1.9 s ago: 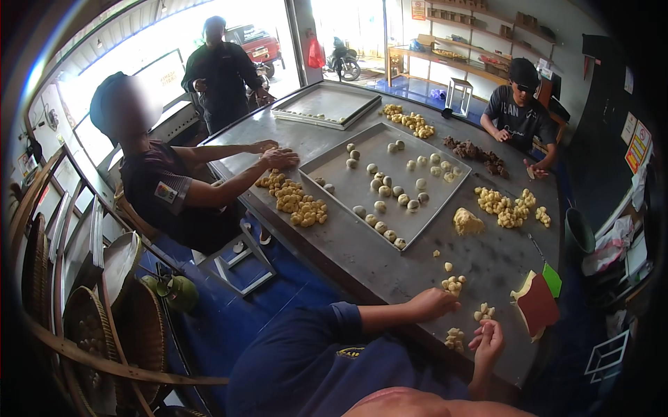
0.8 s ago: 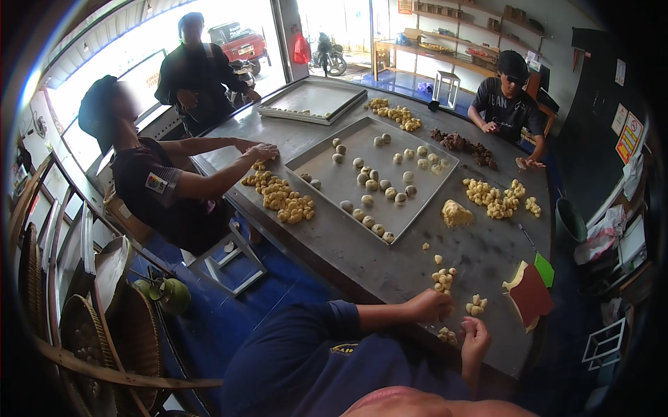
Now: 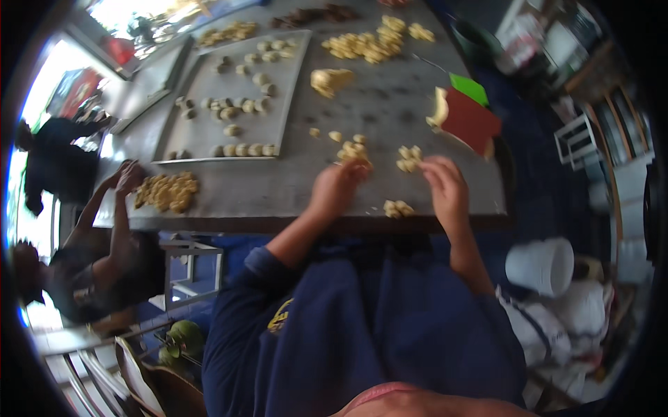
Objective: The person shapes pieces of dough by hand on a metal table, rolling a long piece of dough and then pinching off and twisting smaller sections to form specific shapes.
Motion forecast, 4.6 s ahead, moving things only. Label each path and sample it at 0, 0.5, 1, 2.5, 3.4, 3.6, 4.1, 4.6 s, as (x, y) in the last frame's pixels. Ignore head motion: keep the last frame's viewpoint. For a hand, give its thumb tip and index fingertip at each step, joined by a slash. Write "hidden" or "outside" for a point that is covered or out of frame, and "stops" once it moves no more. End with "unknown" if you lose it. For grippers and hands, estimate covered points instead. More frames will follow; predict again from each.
bunch of small dough pieces: (353, 152) (353, 152) (353, 152) (353, 152) (353, 152) (361, 150) (357, 150) (365, 160)
left hand: (366, 182)/(370, 172) (390, 214)/(391, 198) (371, 197)/(378, 190) (390, 212)/(393, 206) (369, 186)/(376, 177) (369, 185)/(375, 167) (281, 191)/(274, 174) (281, 194)/(277, 179)
right hand: (432, 170)/(428, 161) (404, 209)/(406, 199) (408, 193)/(406, 187) (410, 213)/(411, 205) (424, 182)/(419, 177) (399, 190)/(396, 172) (352, 202)/(346, 159) (364, 171)/(359, 167)

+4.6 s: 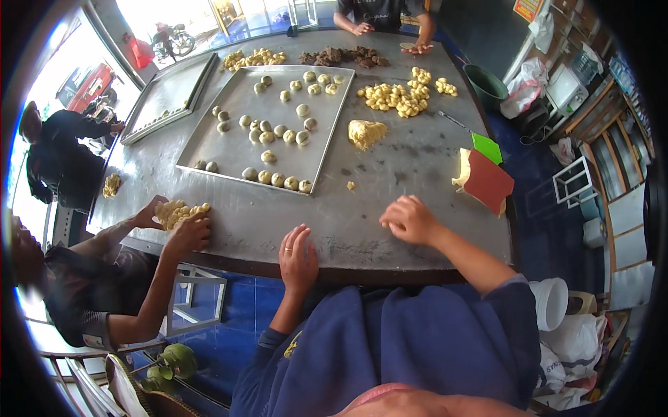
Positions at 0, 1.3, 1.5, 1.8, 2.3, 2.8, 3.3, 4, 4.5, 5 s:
red dough scraper: (487, 182) (487, 182) (487, 182) (487, 182) (487, 182) (485, 173) (490, 181) (496, 175) (485, 168) (469, 166)
bunch of small dough pieces: (399, 219) (176, 199) (75, 234) (75, 234) (75, 234) hidden hidden hidden hidden hidden
left hand: (310, 245)/(307, 230) (317, 242)/(318, 233) (314, 244)/(314, 234) (318, 242)/(318, 232) (318, 242)/(317, 232) (316, 241)/(316, 232) (314, 243)/(316, 233) (303, 246)/(304, 234) (300, 253)/(301, 241) (342, 232)/(340, 211)
right hand: (391, 225)/(386, 222) (220, 148)/(218, 165) (169, 133)/(176, 129) (295, 198)/(278, 177) (474, 204)/(481, 164) (482, 185)/(485, 164) (491, 180)/(491, 172) (494, 162)/(500, 161) (478, 153)/(478, 142) (451, 160)/(447, 149)

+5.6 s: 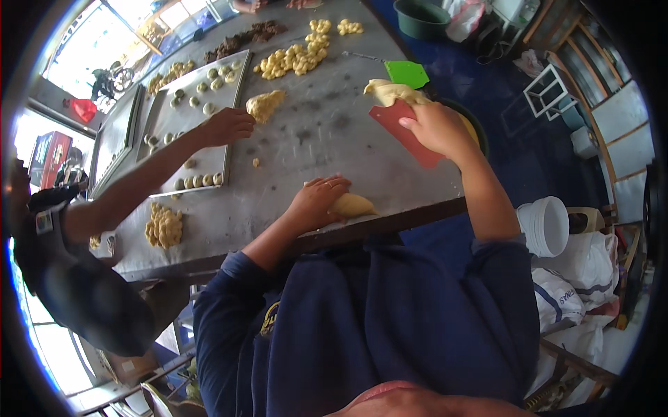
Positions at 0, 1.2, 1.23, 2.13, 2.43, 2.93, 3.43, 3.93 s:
red dough scraper: (409, 133) (322, 147) (329, 142) (415, 135) stops
long rope of dough: (349, 205) (332, 144) (333, 150) (288, 172) (275, 156) (318, 182) (321, 199) (302, 151)
left hand: (342, 221)/(347, 189) (331, 190)/(305, 158) (331, 189)/(309, 158) (319, 149)/(297, 129) (303, 124)/(278, 111) (308, 194)/(300, 181) (322, 218)/(309, 193) (285, 132)/(269, 114)
right hand: (401, 117)/(411, 108) (306, 156)/(309, 151) (310, 146)/(316, 143) (331, 198)/(327, 158) (352, 206)/(347, 169) (326, 190)/(311, 171) (339, 217)/(324, 195) (298, 132)/(308, 103)

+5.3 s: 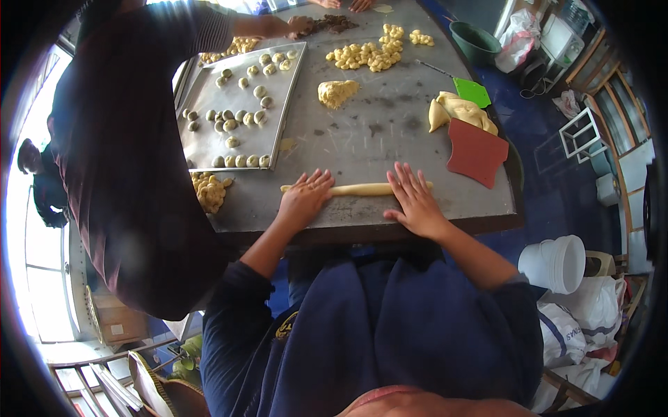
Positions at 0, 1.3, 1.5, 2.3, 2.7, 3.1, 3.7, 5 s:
long rope of dough: (359, 190) (354, 203) stops
left hand: (327, 195)/(328, 178) (271, 168)/(266, 155) (272, 169)/(266, 163) (273, 156)/(264, 153) (264, 154)/(258, 151) (263, 155)/(257, 153) (262, 156)/(257, 155) (292, 158)/(290, 152)
right hand: (385, 211)/(389, 172) (399, 192)/(396, 176) (348, 188)/(337, 163) (282, 153)/(270, 139) (290, 156)/(285, 153) (310, 146)/(309, 148) (280, 121)/(274, 119) (337, 153)/(328, 145)

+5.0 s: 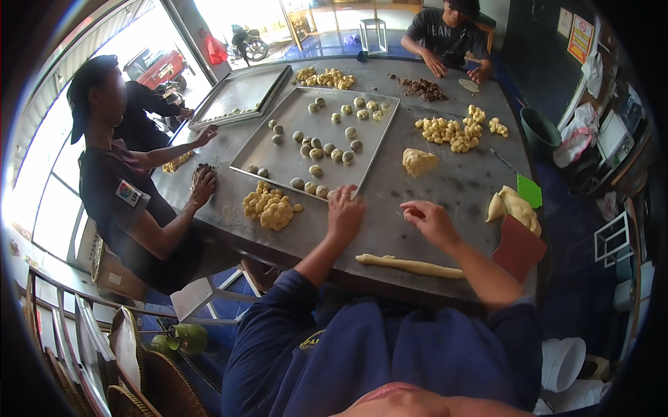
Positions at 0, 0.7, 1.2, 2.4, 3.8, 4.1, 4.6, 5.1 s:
long rope of dough: (410, 266) (410, 266) (410, 266) (410, 266) (424, 248) (410, 255) (373, 250) (370, 251)
small scrap of dough: hidden (414, 236) (419, 234) hidden (487, 159) stops
left hand: (365, 207)/(365, 202) (415, 240)/(414, 232) (418, 243)/(420, 227) (395, 230)/(394, 228) (380, 249)/(383, 238) (411, 251)/(420, 226) (447, 243)/(452, 237) (437, 231)/(435, 221)
right hand: (408, 218)/(403, 209) (423, 250)/(423, 230) (431, 235)/(430, 229) (477, 275)/(478, 265) (460, 266)/(461, 258) (444, 258)/(444, 247) (448, 249)/(450, 241) (449, 242)/(449, 229)

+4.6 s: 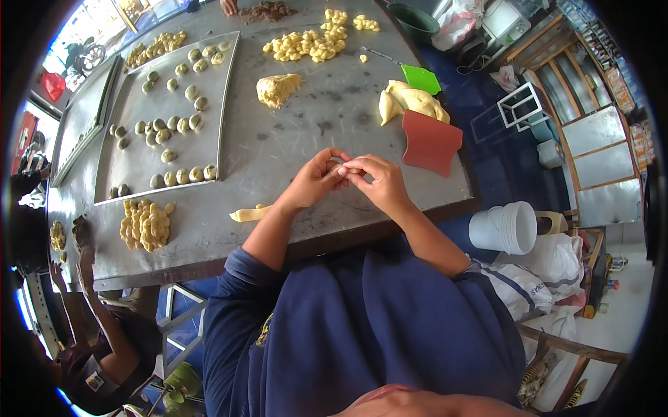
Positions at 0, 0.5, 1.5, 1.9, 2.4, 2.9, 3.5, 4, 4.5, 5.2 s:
long rope of dough: (266, 212) (265, 212) (264, 212) (262, 211) (264, 211) (261, 209) (264, 208) (284, 198) stops
left hand: (347, 168)/(349, 157) (328, 158)/(322, 147) (324, 161)/(322, 148) (340, 166)/(342, 158) (325, 162)/(322, 149) (341, 172)/(346, 159) (329, 172)/(335, 159) (345, 166)/(342, 160) (340, 167)/(341, 156) (339, 160)/(334, 152)
right hand: (350, 174)/(349, 165) (347, 163)/(341, 150) (350, 175)/(349, 160) (345, 171)/(344, 162) (351, 180)/(352, 166) (347, 179)/(349, 169) (353, 186)/(349, 164) (362, 171)/(361, 168) (361, 185)/(358, 172) (369, 186)/(368, 176)

